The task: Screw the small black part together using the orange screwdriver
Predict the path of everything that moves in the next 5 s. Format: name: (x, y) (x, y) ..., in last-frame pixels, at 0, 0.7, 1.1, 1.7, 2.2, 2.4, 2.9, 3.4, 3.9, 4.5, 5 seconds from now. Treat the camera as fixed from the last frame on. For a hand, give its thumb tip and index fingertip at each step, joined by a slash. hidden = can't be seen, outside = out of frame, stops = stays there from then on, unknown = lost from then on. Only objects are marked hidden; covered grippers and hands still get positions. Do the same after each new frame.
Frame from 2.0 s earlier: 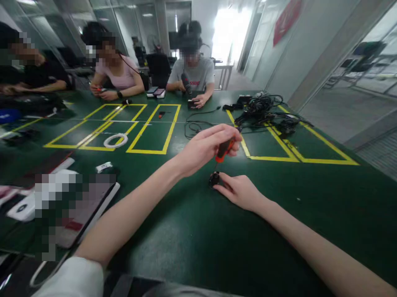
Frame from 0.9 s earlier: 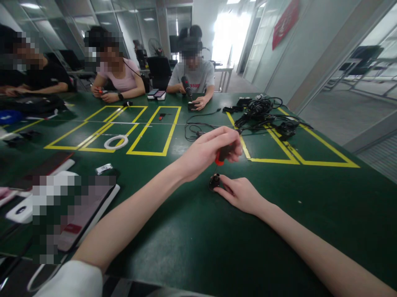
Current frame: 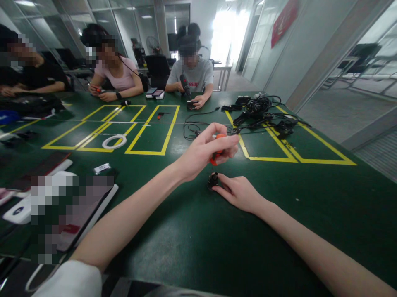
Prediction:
left hand: (242, 137)/(225, 139) (228, 125)/(236, 140) (240, 138)/(222, 138) (251, 142)/(225, 140) (237, 138)/(229, 140) (239, 138)/(222, 139) (243, 144)/(226, 140) (243, 143)/(230, 143) (233, 134)/(234, 148) (239, 137)/(228, 140) (237, 134)/(233, 147)

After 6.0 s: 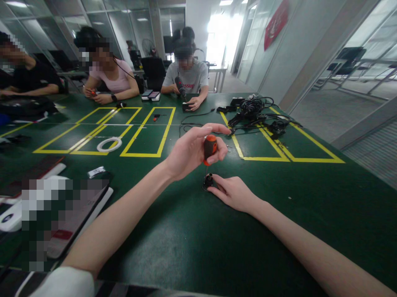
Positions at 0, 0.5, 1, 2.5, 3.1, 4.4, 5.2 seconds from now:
left hand: (220, 129)/(224, 139) (225, 130)/(220, 137) (229, 137)/(210, 137) (225, 158)/(225, 145) (225, 162)/(229, 147) (220, 156)/(222, 142) (218, 161)/(228, 142)

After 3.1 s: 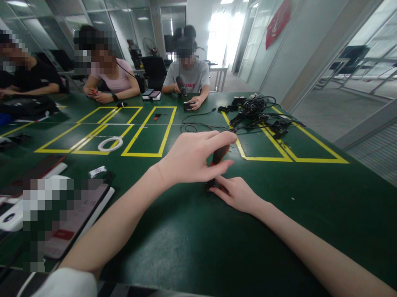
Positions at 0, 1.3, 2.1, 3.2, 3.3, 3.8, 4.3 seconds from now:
orange and black screwdriver: (218, 155) (212, 152) (216, 155) (210, 153) (210, 152) (209, 151) (208, 154)
left hand: (228, 162)/(232, 147) (222, 157)/(224, 142) (220, 161)/(231, 142) (216, 159)/(220, 148) (214, 158)/(220, 147) (213, 151)/(221, 140) (212, 151)/(224, 149)

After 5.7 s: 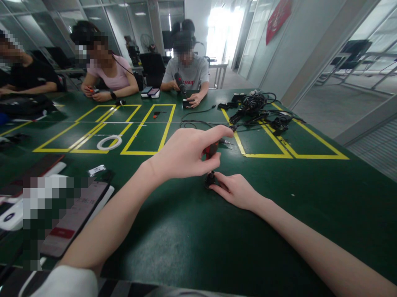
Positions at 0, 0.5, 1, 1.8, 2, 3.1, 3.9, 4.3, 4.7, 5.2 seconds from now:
left hand: (215, 155)/(230, 139) (214, 155)/(230, 137) (215, 154)/(233, 134) (213, 157)/(226, 141) (218, 153)/(226, 140) (214, 156)/(227, 153) (216, 159)/(245, 145) (217, 158)/(235, 138) (212, 157)/(240, 139) (217, 157)/(228, 133)

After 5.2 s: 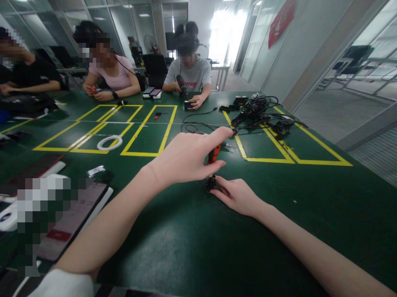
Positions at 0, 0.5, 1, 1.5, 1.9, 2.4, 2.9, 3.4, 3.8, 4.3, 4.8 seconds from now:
left hand: (218, 161)/(231, 136) (221, 160)/(260, 135) (220, 158)/(261, 133) (228, 156)/(234, 144) (226, 153)/(255, 142) (219, 164)/(233, 157) (226, 169)/(230, 150) (217, 164)/(232, 144) (225, 169)/(216, 160) (226, 164)/(220, 155) (225, 157)/(225, 151)

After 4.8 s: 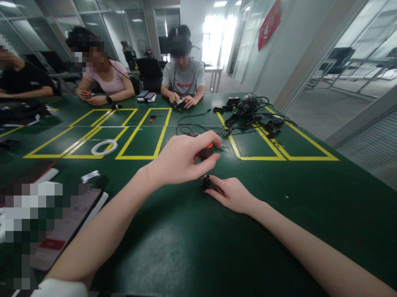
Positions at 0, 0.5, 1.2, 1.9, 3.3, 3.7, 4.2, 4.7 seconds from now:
left hand: (216, 157)/(217, 152) (217, 156)/(223, 147) (215, 154)/(224, 147) (207, 155)/(219, 156) (209, 154)/(226, 143) (222, 157)/(216, 152) (210, 160)/(213, 159) (212, 155)/(222, 153)

